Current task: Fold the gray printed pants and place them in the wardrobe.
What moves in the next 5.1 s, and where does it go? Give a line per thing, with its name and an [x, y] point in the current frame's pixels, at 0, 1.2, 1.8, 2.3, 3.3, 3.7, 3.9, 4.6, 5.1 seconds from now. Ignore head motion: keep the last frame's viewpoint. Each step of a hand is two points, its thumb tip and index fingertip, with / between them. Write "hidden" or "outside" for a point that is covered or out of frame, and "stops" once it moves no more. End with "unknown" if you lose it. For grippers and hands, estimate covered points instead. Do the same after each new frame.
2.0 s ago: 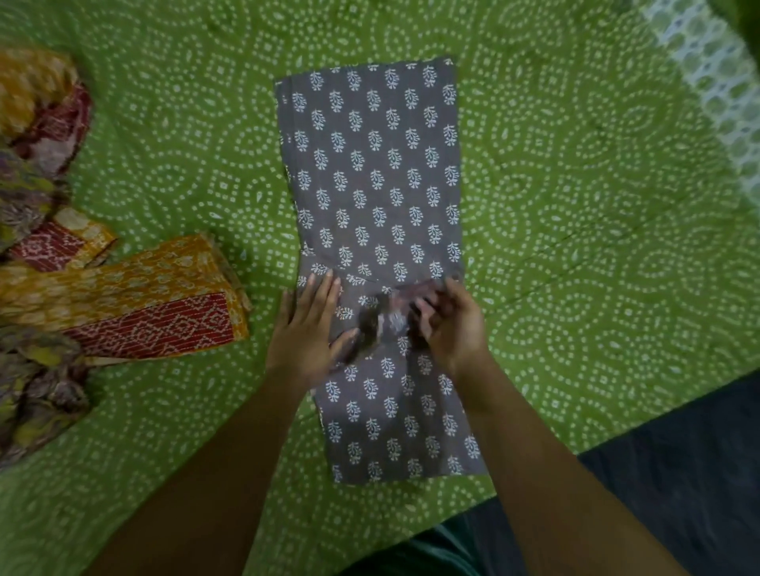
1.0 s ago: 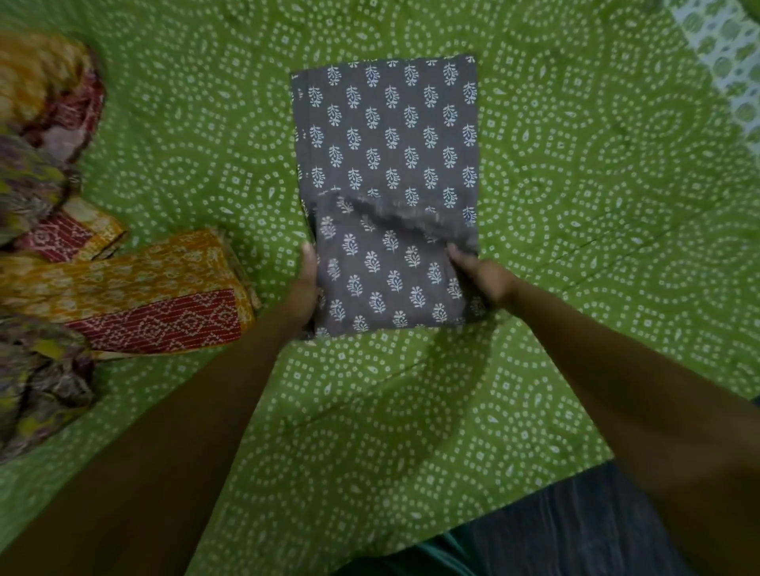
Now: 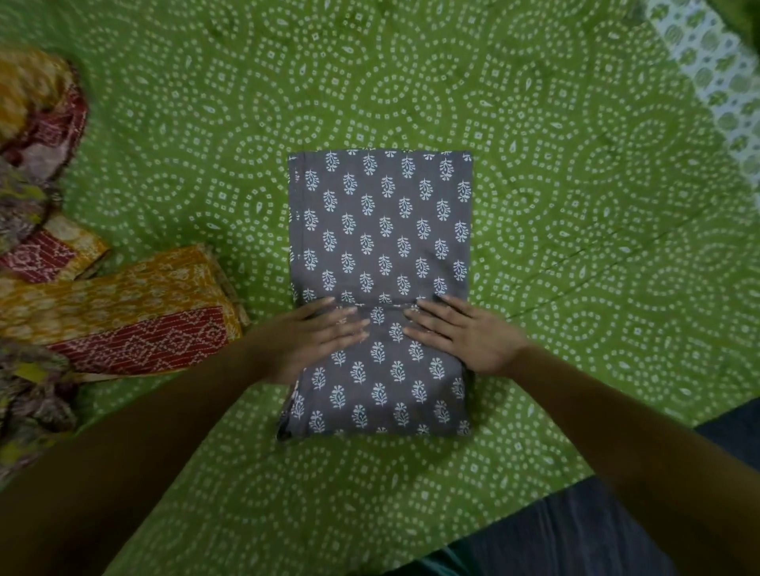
gray garment with white print: [379, 291] [388, 223] hidden hidden hidden hidden hidden hidden hidden
left hand: [309, 352]/[361, 331] [323, 178]/[320, 188] unknown
right hand: [452, 343]/[409, 324] [467, 189]/[463, 194] unknown

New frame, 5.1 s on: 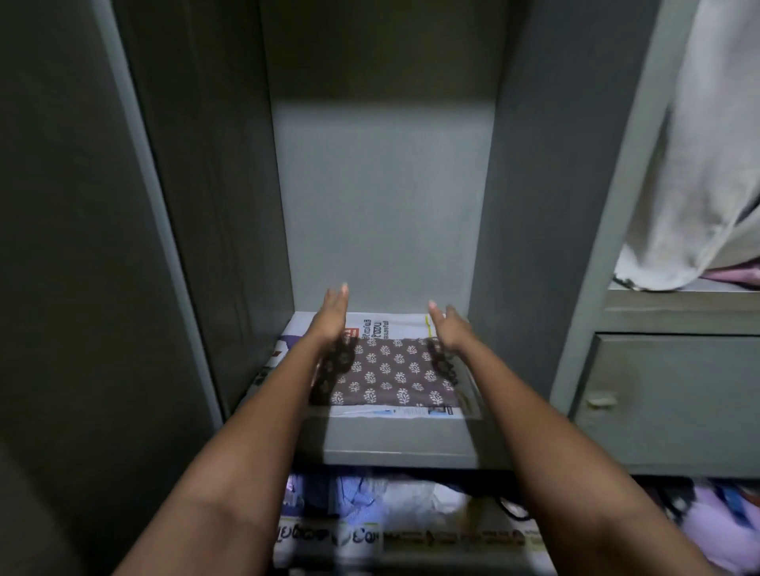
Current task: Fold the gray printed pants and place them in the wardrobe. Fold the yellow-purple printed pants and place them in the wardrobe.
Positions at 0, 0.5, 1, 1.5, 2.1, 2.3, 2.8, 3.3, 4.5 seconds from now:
left hand: [347, 290]/[334, 285] [367, 460]/[372, 445] outside unknown
right hand: [430, 302]/[447, 308] [503, 460]/[505, 451] unknown

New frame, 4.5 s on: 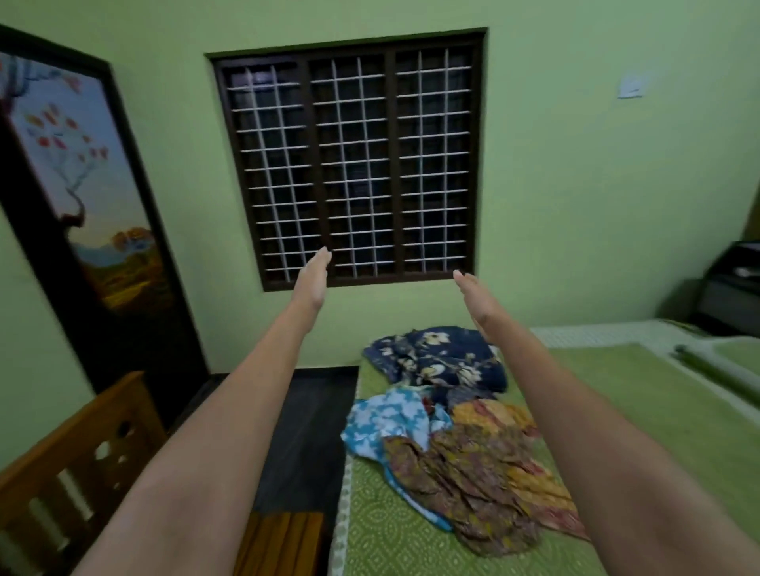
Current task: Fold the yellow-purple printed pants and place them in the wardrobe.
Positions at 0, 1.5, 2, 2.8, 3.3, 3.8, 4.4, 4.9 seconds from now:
yellow-purple floral garment: [469, 485] [467, 495] [465, 477] [495, 359] [463, 350] [457, 365] [467, 352] [457, 349]
left hand: [326, 253]/[323, 248] [453, 464]/[437, 457] [436, 450]/[435, 454] [438, 292]/[435, 299] [446, 294]/[431, 300] [430, 266]/[439, 269] [410, 309]/[420, 305] [423, 325]/[441, 348]
right hand: [452, 271]/[460, 275] [491, 482]/[507, 480] [487, 446]/[489, 450] [496, 303]/[498, 289] [530, 278]/[527, 272] [460, 374]/[464, 372] [475, 321]/[494, 328] [481, 309]/[463, 314]

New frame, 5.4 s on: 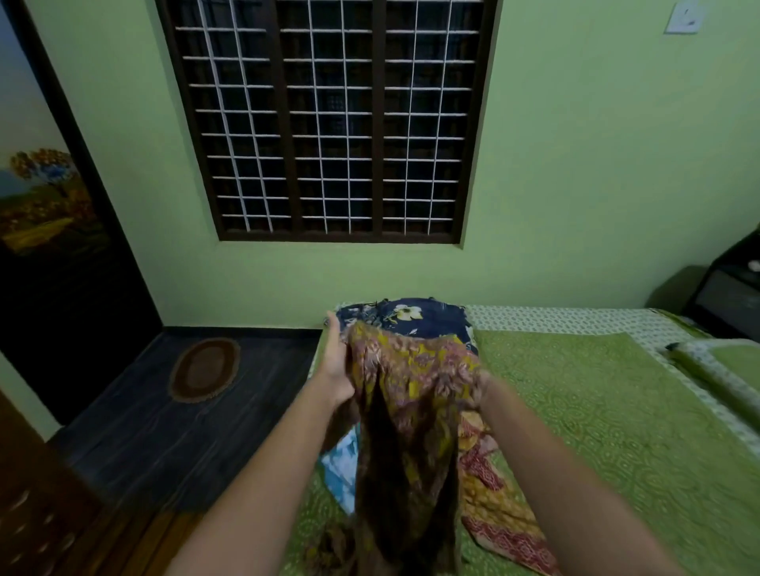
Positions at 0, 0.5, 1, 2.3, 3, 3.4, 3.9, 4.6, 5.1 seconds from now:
yellow-purple floral garment: [406, 428] [421, 418] [406, 441] [407, 439] [411, 460] [412, 469] [414, 458] [419, 360] [457, 333]
left hand: [334, 313]/[377, 337] [368, 338]/[402, 353] [325, 340]/[314, 356] [286, 322]/[277, 349] [304, 348]/[297, 364] [309, 373]/[312, 375] [313, 365]/[302, 365] [297, 250]/[293, 250] [423, 133]/[436, 127]
right hand: [462, 376]/[442, 389] [459, 348]/[446, 366] [509, 344]/[498, 353] [517, 334]/[512, 346] [540, 375]/[534, 371] [542, 392]/[529, 382] [538, 365]/[545, 368] [577, 250]/[576, 258] [547, 137]/[541, 140]

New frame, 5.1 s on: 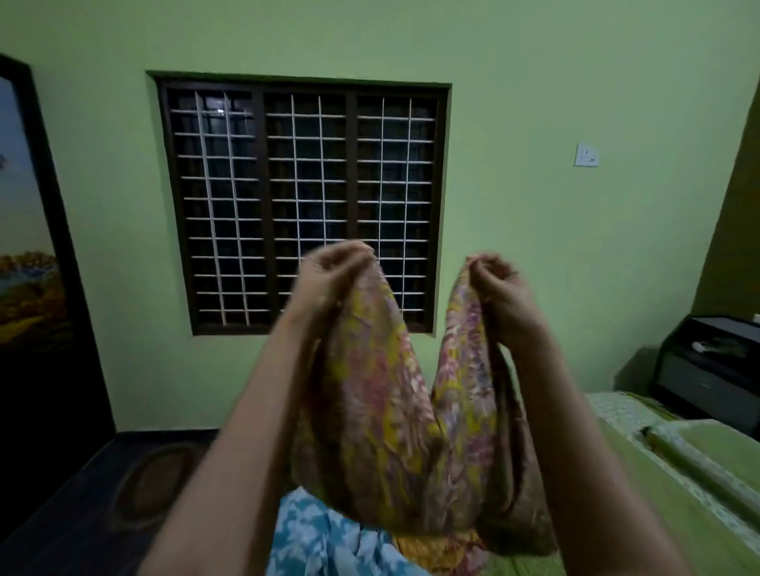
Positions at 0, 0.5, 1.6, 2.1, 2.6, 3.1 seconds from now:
yellow-purple floral garment: [410, 428] [439, 452] [346, 419] [405, 525] outside outside
left hand: [373, 260]/[382, 258] [428, 294]/[434, 282] [341, 289]/[342, 292] [363, 382]/[366, 388] [562, 446]/[549, 443] outside/[757, 541]
right hand: [465, 264]/[462, 266] [423, 292]/[426, 289] [432, 398]/[410, 385] [485, 403]/[509, 404] outside outside

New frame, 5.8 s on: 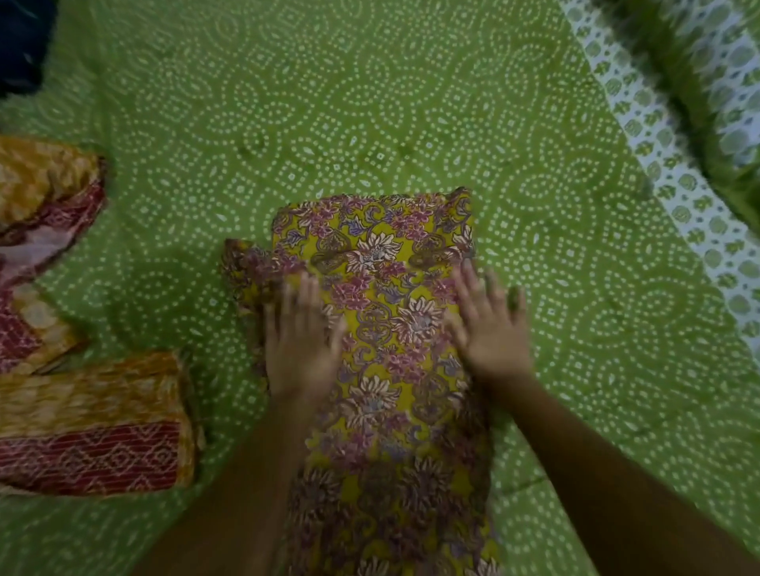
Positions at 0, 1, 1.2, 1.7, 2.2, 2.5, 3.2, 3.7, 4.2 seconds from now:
yellow-purple floral garment: [382, 380] [377, 400] [380, 404] [382, 427] [345, 441] [323, 458] [301, 469] [344, 443] [321, 457]
left hand: [314, 279]/[277, 241] outside outside [294, 310]/[315, 330] [82, 404]/[81, 411] [27, 420]/[35, 423] [23, 446]/outside [106, 450]/[82, 466] [47, 485]/[63, 465]
right hand: [449, 308]/[464, 266] [424, 569]/[438, 508] outside/[457, 570] [419, 440]/[439, 424] [366, 469]/[391, 452] [212, 511]/[237, 459] [221, 508]/[217, 465] [226, 524]/[215, 480] [224, 520]/[216, 484]

